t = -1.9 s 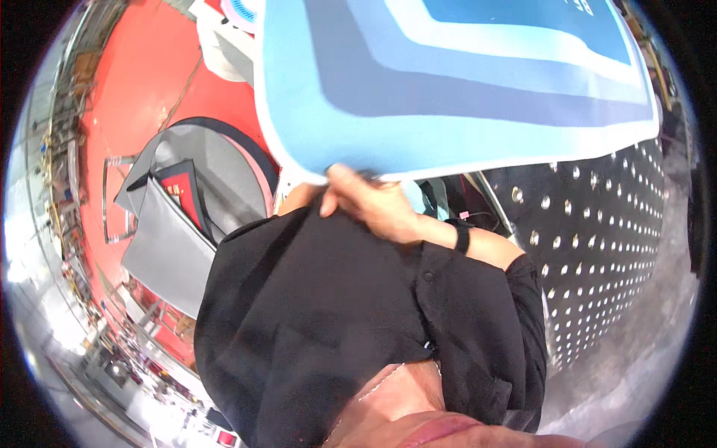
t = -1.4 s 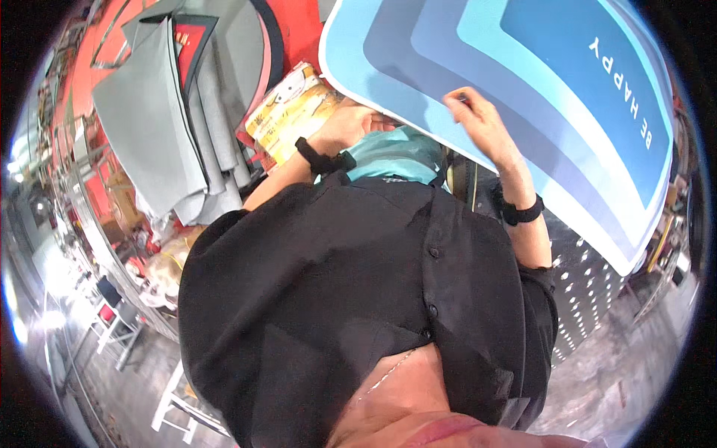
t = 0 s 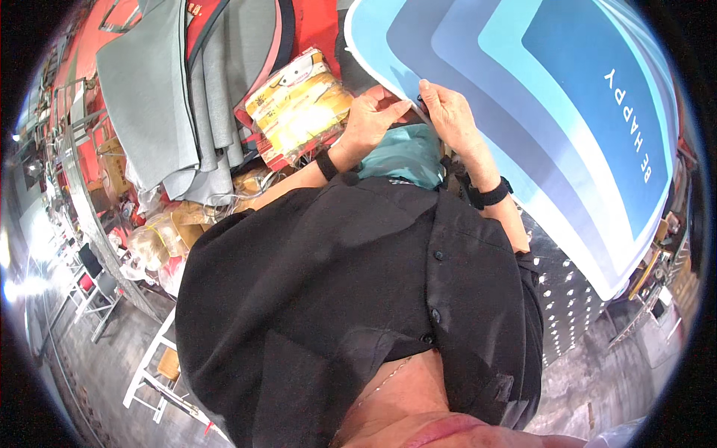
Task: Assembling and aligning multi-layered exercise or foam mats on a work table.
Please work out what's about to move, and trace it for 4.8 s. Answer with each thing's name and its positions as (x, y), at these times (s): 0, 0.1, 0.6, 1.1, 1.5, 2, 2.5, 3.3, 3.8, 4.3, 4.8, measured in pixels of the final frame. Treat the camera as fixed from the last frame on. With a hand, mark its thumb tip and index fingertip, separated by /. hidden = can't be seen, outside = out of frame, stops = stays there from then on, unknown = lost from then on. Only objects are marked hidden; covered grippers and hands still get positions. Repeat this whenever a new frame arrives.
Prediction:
blue "BE HAPPY" mat with gray backing: (566, 84) (567, 86) (568, 86) (566, 87) (564, 91) (563, 91) (561, 83) (538, 73) (542, 76) (547, 79) (552, 83)
small black thread snips: (421, 101) (422, 101) (422, 102) (422, 99) (449, 111) (459, 110) (447, 98) (385, 71) (382, 78) (381, 77) (413, 84)
left hand: (406, 102)/(410, 95) (407, 102)/(410, 95) (409, 100)/(410, 91) (405, 102)/(408, 96) (388, 94)/(397, 95) (378, 81)/(392, 90) (336, 64)/(370, 67) (348, 67)/(355, 70) (363, 71)/(365, 73) unknown
right hand: (425, 84)/(424, 101) (425, 86)/(427, 103) (430, 89)/(430, 102) (430, 89)/(432, 101) (459, 101)/(450, 116) (472, 99)/(456, 118) (458, 85)/(443, 108) (378, 71)/(383, 77) (387, 62)/(385, 89) (387, 64)/(385, 87) (418, 70)/(412, 96)

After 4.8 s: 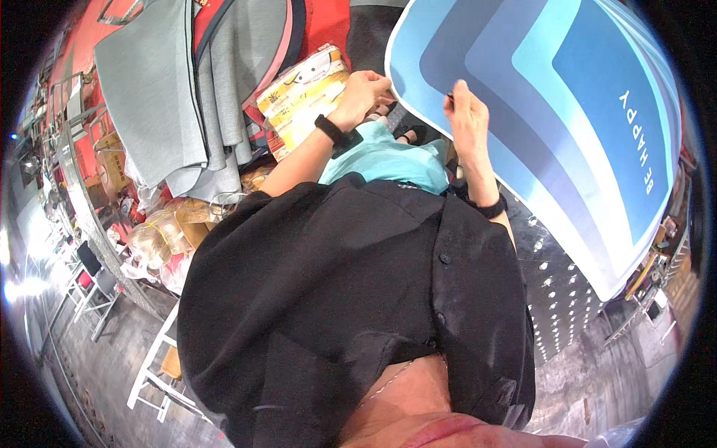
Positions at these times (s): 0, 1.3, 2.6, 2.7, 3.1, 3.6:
small black thread snips: (450, 97) (518, 176) (555, 243) (554, 244) (557, 244) hidden
left hand: (390, 81)/(389, 87) (350, 63)/(387, 79) (335, 36)/(390, 42) (342, 29)/(390, 39) (369, 39)/(389, 44) (368, 77)/(379, 69)
right hand: (457, 85)/(447, 108) (534, 169)/(515, 177) (564, 245)/(558, 244) (564, 246)/(557, 245) (570, 245)/(564, 246) (570, 242)/(563, 245)

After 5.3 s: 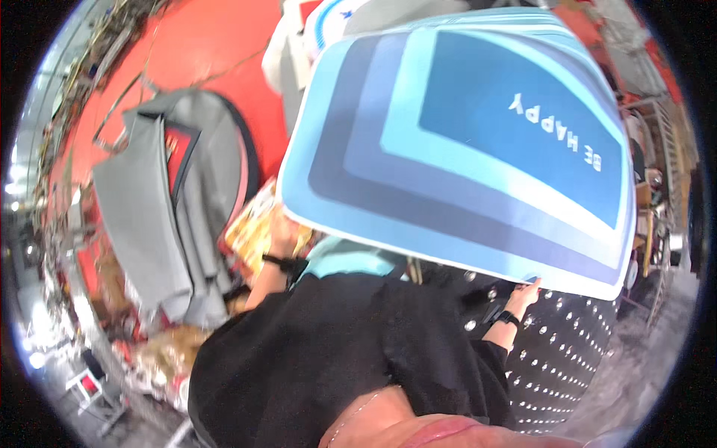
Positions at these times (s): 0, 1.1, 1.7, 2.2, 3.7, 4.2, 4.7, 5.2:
blue "BE HAPPY" mat with gray backing: (493, 129) (524, 169) (552, 197) (525, 277) (501, 355) (475, 382) (440, 383) (469, 360)
left hand: (296, 208)/(295, 191) (198, 90)/(208, 87) (153, 86)/(171, 77) (419, 56)/(421, 62) (556, 253)/(559, 239) (398, 361)/(406, 374) (396, 326)/(395, 341) (462, 234)/(484, 242)
right hand: (542, 276)/(534, 281) (519, 334)/(514, 332) (492, 390)/(486, 389) (380, 379)/(377, 373) (349, 396)/(345, 393) (353, 389)/(355, 386) (334, 397)/(335, 393) (358, 381)/(356, 375)

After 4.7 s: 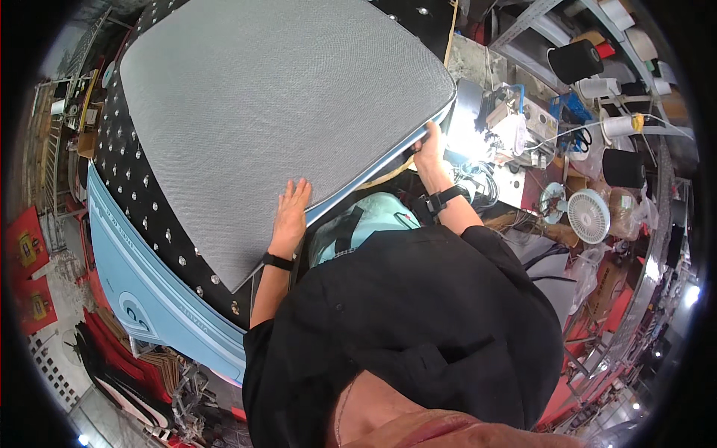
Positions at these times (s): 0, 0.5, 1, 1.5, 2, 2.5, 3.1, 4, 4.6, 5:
blue "BE HAPPY" mat with gray backing: (274, 106) (236, 128) (207, 140) (227, 142) (213, 154) (217, 154) (219, 173) (226, 180) stops
small black thread snips: hidden hidden (305, 169) (362, 163) (309, 89) (300, 98) (319, 80) (345, 57) stops
left hand: (299, 208)/(308, 186) (223, 263)/(207, 249) (231, 261)/(232, 259) (239, 252)/(242, 245) (210, 278)/(212, 270) (222, 294)/(226, 287) (206, 319)/(210, 319) (218, 319)/(224, 323) stops
right hand: (430, 120)/(426, 124) (382, 136)/(385, 140) (285, 171)/(276, 150) (345, 173)/(349, 168) (295, 98)/(299, 97) (290, 101)/(303, 98) (311, 122)/(319, 125) (335, 67)/(338, 70) (334, 68)/(336, 71) (330, 68)/(332, 73)

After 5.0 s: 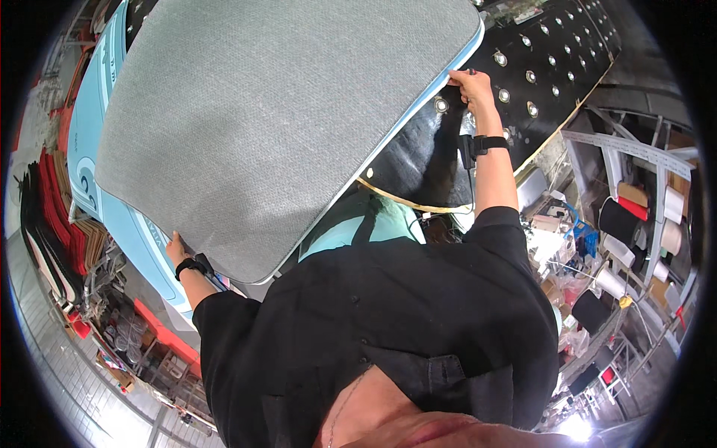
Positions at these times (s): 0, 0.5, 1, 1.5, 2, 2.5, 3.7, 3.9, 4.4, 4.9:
blue "BE HAPPY" mat with gray backing: (269, 104) (268, 104) (268, 104) (262, 112) (251, 191) (258, 201) (268, 199) stops
small black thread snips: (470, 72) (472, 73) (473, 74) (468, 80) (377, 201) (376, 168) (363, 176) (361, 179) (359, 189) (359, 190)
left hand: (175, 229)/(177, 236) (175, 229)/(175, 237) (174, 230)/(177, 236) (153, 234)/(158, 240) (300, 230)/(312, 229) (334, 205)/(345, 200) (336, 195)/(344, 190) (352, 201)/(361, 193) stops
right hand: (452, 72)/(450, 76) (455, 72)/(454, 78) (456, 72)/(454, 77) (450, 79)/(449, 85) (362, 204)/(363, 214) (372, 176)/(372, 168) (363, 183)/(356, 179) (361, 182)/(360, 183) (348, 184)/(370, 190) (353, 181)/(370, 187)

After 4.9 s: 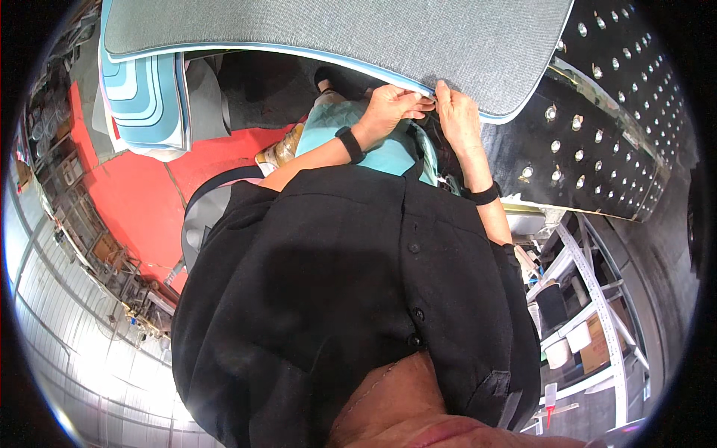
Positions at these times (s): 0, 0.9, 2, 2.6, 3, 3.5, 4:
small black thread snips: (434, 95) (435, 102) (442, 115) (451, 117) (516, 119) (523, 115) (522, 116)
left hand: (419, 95)/(428, 93) (421, 95)/(428, 90) (408, 81)/(424, 94) (405, 76)/(426, 95) (416, 87)/(424, 90) stops
right hand: (442, 84)/(441, 102) (443, 93)/(433, 109) (454, 101)/(439, 124) (467, 99)/(446, 119) (502, 105)/(503, 109) (513, 102)/(511, 107) (512, 104)/(510, 106)

